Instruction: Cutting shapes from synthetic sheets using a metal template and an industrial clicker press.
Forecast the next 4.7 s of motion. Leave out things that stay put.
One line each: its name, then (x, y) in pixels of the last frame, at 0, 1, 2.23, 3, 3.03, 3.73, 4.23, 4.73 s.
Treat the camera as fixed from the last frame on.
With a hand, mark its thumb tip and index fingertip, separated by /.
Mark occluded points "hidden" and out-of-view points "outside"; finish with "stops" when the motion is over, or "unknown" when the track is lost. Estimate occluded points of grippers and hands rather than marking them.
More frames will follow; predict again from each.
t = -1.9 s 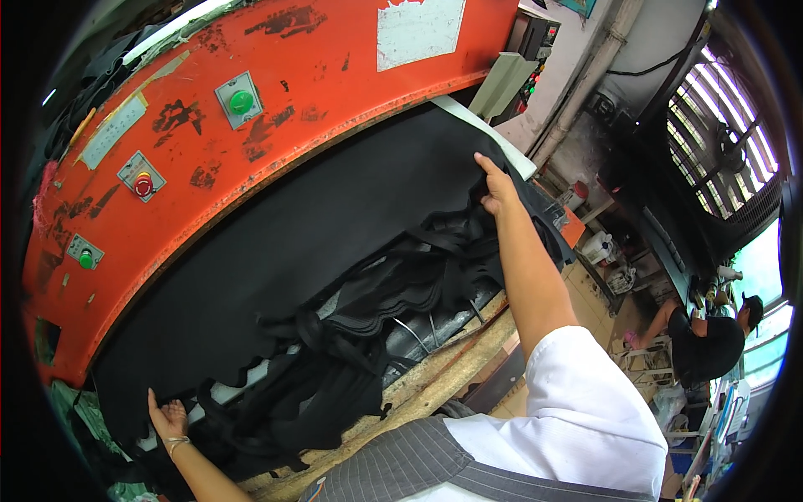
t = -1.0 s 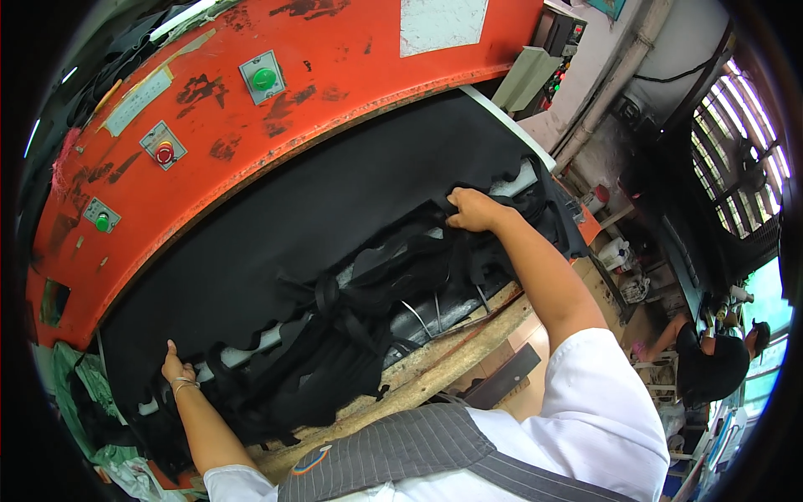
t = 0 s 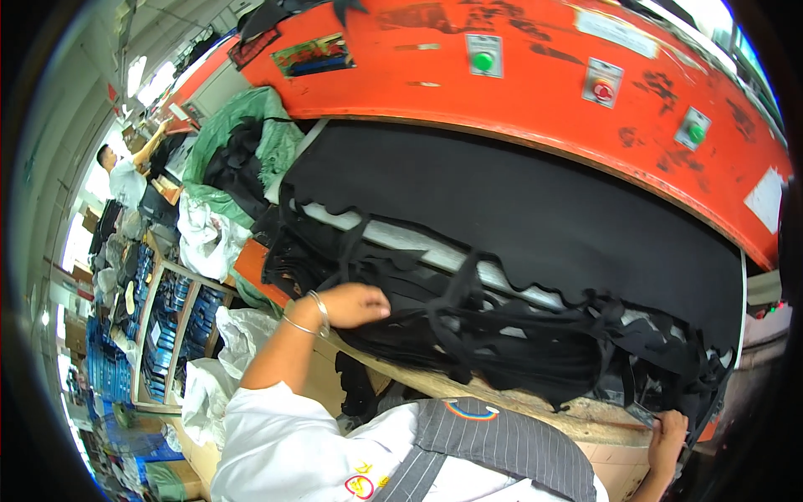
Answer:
scalloped metal cutting die: hidden (294, 150) (335, 156) hidden hidden hidden hidden (332, 148)
left hand: (383, 306)/(384, 299) (297, 182)/(294, 174) (305, 173)/(303, 170) (488, 134)/(495, 129) (496, 130)/(503, 128) (398, 229)/(390, 235) (386, 226)/(381, 235) (316, 198)/(317, 197)
right hand: (659, 423)/(661, 426) (309, 178)/(319, 161) (360, 191)/(372, 162) (742, 127)/(759, 150) (743, 128)/(759, 154) (735, 127)/(750, 139) (407, 73)/(411, 50) (353, 179)/(359, 170)

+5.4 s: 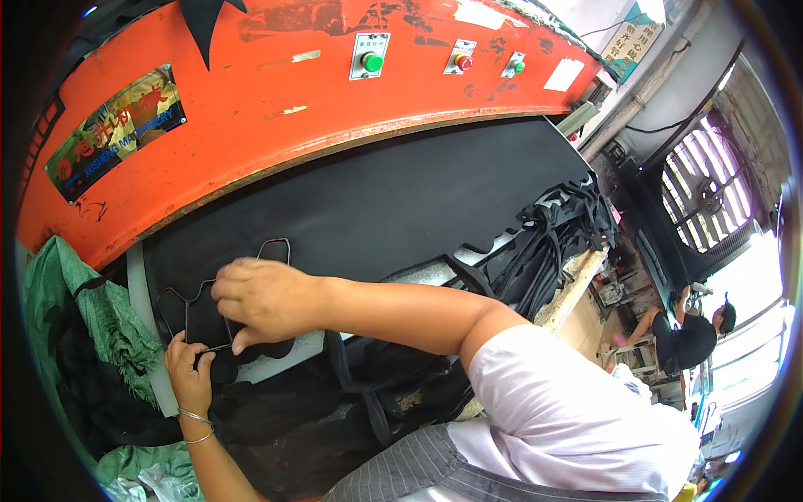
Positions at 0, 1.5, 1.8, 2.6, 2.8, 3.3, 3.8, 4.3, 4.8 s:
scalloped metal cutting die: (226, 301) (198, 275) (197, 266) (210, 248) hidden hidden hidden (214, 279) (209, 275)
left hand: (209, 354)/(203, 355) (175, 315)/(165, 313) (171, 312)/(166, 312) (353, 169)/(342, 166) (466, 84)/(451, 91) (407, 338)/(388, 361) (419, 386)/(409, 405) (210, 366)/(206, 362) (197, 316)/(185, 312)
right hand: (244, 348)/(240, 312) (260, 282)/(245, 250) (266, 270)/(264, 250) (506, 71)/(511, 61) (559, 55)/(565, 60) (577, 51)/(573, 45) (285, 469)/(268, 466) (266, 289)/(266, 275) (263, 286)/(273, 275)

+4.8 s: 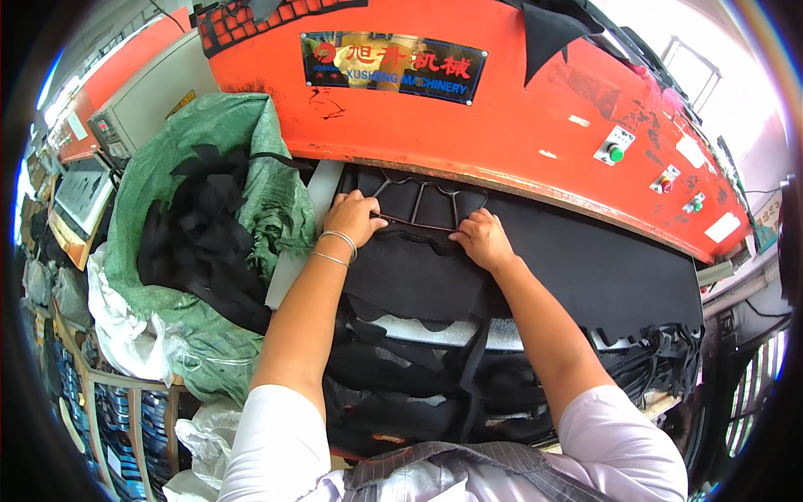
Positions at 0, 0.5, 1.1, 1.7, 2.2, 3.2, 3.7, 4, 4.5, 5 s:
green and yellow hammer: hidden hidden hidden (740, 173) (721, 151) (728, 132) (768, 172) (712, 203) (652, 200) (595, 222)
left hand: (383, 224)/(373, 214) (382, 211)/(374, 209) (363, 198)/(356, 192) (473, 311)/(445, 285) (570, 418)/(545, 415) (573, 411)/(548, 411) (569, 416)/(548, 413) (526, 427)/(506, 424) stops
right hand: (453, 240)/(465, 239) (454, 236)/(470, 238) (530, 219)/(532, 199) (741, 189)/(741, 183) (729, 169)/(727, 164) (732, 147)/(730, 151) (756, 201)/(747, 186) (677, 277)/(670, 258) (605, 279)/(599, 283) (574, 289)/(574, 287)

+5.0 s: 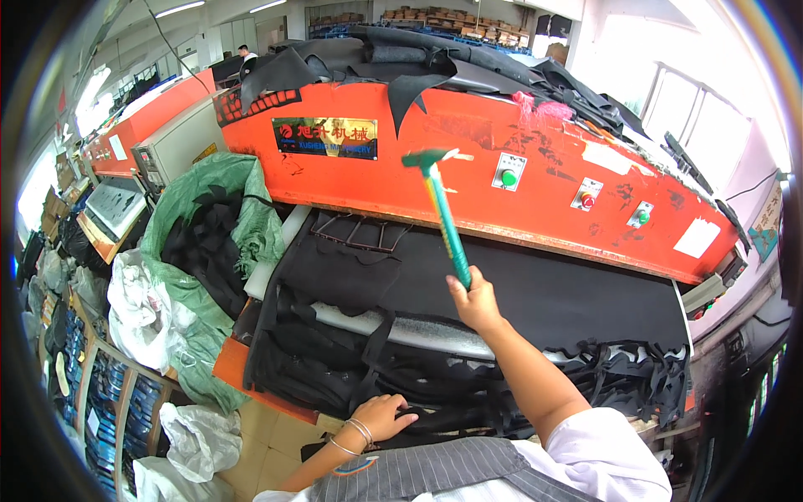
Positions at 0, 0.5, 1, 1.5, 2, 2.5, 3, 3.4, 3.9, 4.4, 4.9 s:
scalloped metal cutting die: (359, 233) (359, 233) (359, 233) (359, 233) (359, 233) (359, 233) (359, 233) (359, 233) (359, 233) (352, 225) (343, 221)
green and yellow hammer: (444, 216) (439, 224) (483, 176) (444, 230) (433, 249) (437, 256) (668, 130) (650, 144) (651, 135) stops
left hand: (415, 417)/(402, 408) (416, 413)/(401, 406) (414, 413)/(398, 407) (416, 417)/(399, 412) (415, 419)/(399, 414) (421, 412)/(403, 406) (419, 406)/(404, 398) (418, 418)/(401, 413) (330, 277)/(327, 275) (318, 231)/(315, 227) (311, 230)/(310, 224)
right hand: (448, 279)/(460, 283) (451, 283)/(461, 283) (476, 257)/(486, 261) (464, 291)/(477, 293) (457, 306)/(470, 311) (458, 302)/(468, 307) (663, 170)/(664, 163) (674, 155)/(678, 143) (470, 224)/(469, 211) (351, 245)/(361, 237) (357, 258)/(365, 245)

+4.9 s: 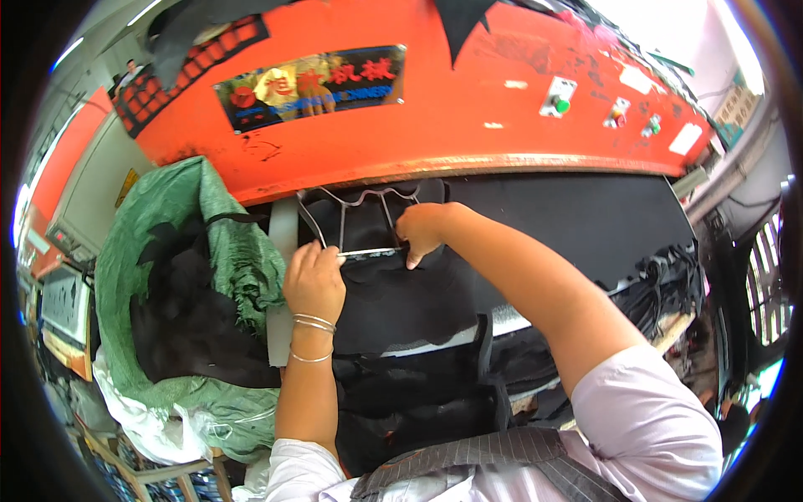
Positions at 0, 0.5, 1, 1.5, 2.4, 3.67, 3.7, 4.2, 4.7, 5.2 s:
scalloped metal cutting die: (361, 222) (497, 124) (566, 208) (545, 209) (545, 209) (561, 216) (560, 217) (502, 244) stops
large black synthetic sheet stack: (514, 245) (514, 245) (514, 245) (514, 245) (552, 230) (514, 238) stops
left hand: (337, 260)/(332, 253) (351, 236)/(334, 214) (460, 201)/(450, 176) (428, 169)/(397, 158) (493, 256)/(477, 265) (477, 290)/(469, 274) (475, 291)/(468, 275) (472, 296)/(456, 278) (468, 290)/(455, 272) (469, 286)/(456, 280)
right hand: (414, 269)/(407, 245) (443, 204)/(435, 190) (561, 168)/(556, 173) (647, 245)/(652, 239) (657, 211)/(647, 209) (603, 241)/(606, 217) (604, 240)/(607, 218) (554, 263)/(553, 236) (564, 281)/(568, 231) (565, 273)/(569, 227)

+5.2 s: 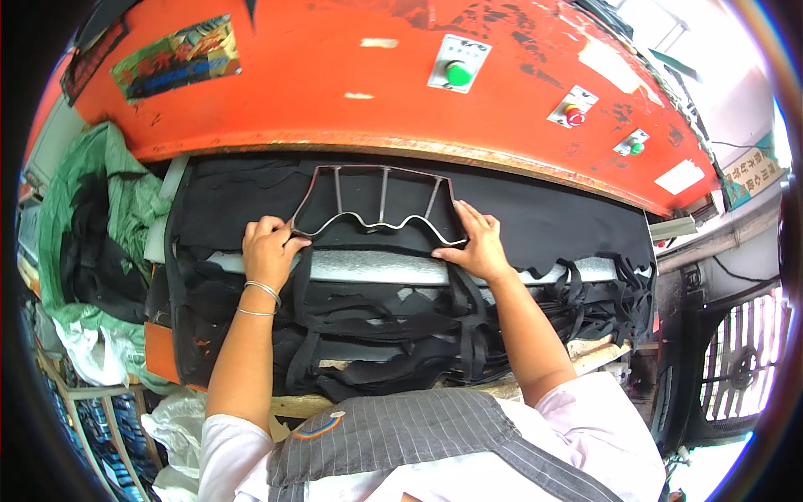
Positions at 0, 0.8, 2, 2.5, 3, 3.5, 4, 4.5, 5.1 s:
scalloped metal cutting die: (379, 203) hidden (390, 202) (390, 202) (395, 227) (413, 175) (393, 170) (396, 177) (393, 179)
left hand: (304, 242)/(292, 232) (573, 174)/(553, 174) (418, 345)/(394, 358) (318, 272)/(310, 259) (338, 263)/(319, 240) (343, 284)/(331, 267) (319, 247)/(318, 235) (314, 210)/(310, 200) (311, 202)/(305, 197)
right hand: (437, 256)/(457, 202) (679, 162)/(684, 168) (460, 273)/(469, 274) (460, 294)/(479, 278) (415, 289)/(422, 262) (440, 215)/(450, 201) (409, 211)/(418, 199) (448, 226)/(472, 183) (444, 219)/(468, 175)

